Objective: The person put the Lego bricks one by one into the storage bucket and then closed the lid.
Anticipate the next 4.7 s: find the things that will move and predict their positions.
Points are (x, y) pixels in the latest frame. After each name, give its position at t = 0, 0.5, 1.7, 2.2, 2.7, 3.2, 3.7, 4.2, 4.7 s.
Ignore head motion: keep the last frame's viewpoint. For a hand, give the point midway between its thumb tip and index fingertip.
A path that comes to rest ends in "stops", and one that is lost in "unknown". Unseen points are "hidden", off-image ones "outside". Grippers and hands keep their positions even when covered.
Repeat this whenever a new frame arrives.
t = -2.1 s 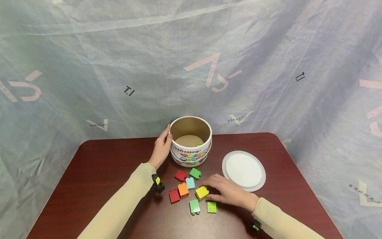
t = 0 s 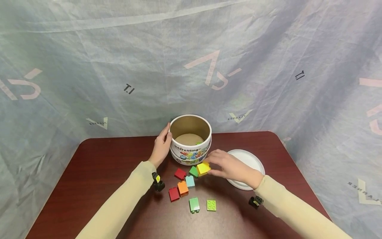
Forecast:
yellow Lego brick: (204, 169) (203, 154) (196, 136) (196, 137) (195, 136) (193, 134) (191, 133) hidden hidden
right hand: (206, 169) (205, 154) (199, 136) (198, 137) (197, 136) (194, 134) (193, 133) (192, 133) (196, 135)

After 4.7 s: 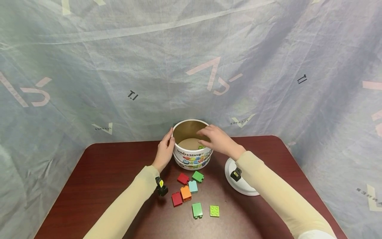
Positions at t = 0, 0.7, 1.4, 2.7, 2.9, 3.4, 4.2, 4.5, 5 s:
lime green flat Lego brick: (214, 211) (214, 211) (214, 211) (214, 211) (214, 211) (214, 211) (213, 206) (214, 206) (214, 196)
right hand: (198, 139) (207, 152) (211, 175) (215, 208) (215, 208) (214, 210) (214, 207) (215, 207) (216, 198)

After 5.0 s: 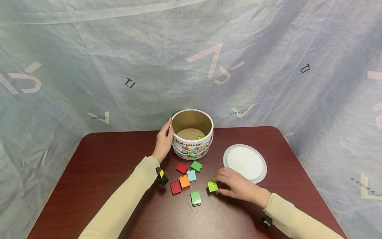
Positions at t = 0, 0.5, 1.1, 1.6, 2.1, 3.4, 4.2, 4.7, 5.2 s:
lime green flat Lego brick: (213, 187) (212, 179) (210, 172) (207, 159) (206, 150) (197, 132) (195, 126) stops
right hand: (215, 188) (214, 180) (212, 173) (209, 161) (208, 151) (202, 133) (199, 127) stops

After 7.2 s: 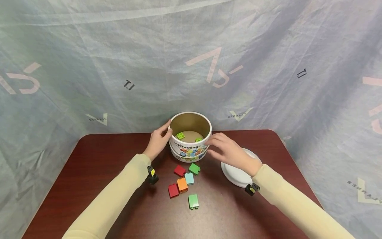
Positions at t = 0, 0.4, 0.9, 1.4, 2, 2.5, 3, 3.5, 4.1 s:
right hand: (207, 149) (204, 160) (201, 169) (199, 170) (197, 170) (196, 170) (199, 171) (201, 169) (202, 166)

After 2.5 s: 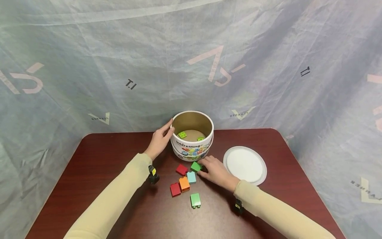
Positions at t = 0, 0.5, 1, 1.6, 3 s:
green Lego brick: (196, 167) (198, 168) (200, 168) (201, 164) (200, 131)
right hand: (198, 169) (201, 170) (203, 169) (204, 165) (204, 133)

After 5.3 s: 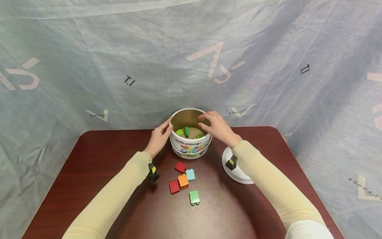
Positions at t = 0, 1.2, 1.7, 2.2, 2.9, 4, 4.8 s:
right hand: (199, 122) (208, 135) (209, 149) (207, 160) (204, 170) (191, 174) (192, 175)

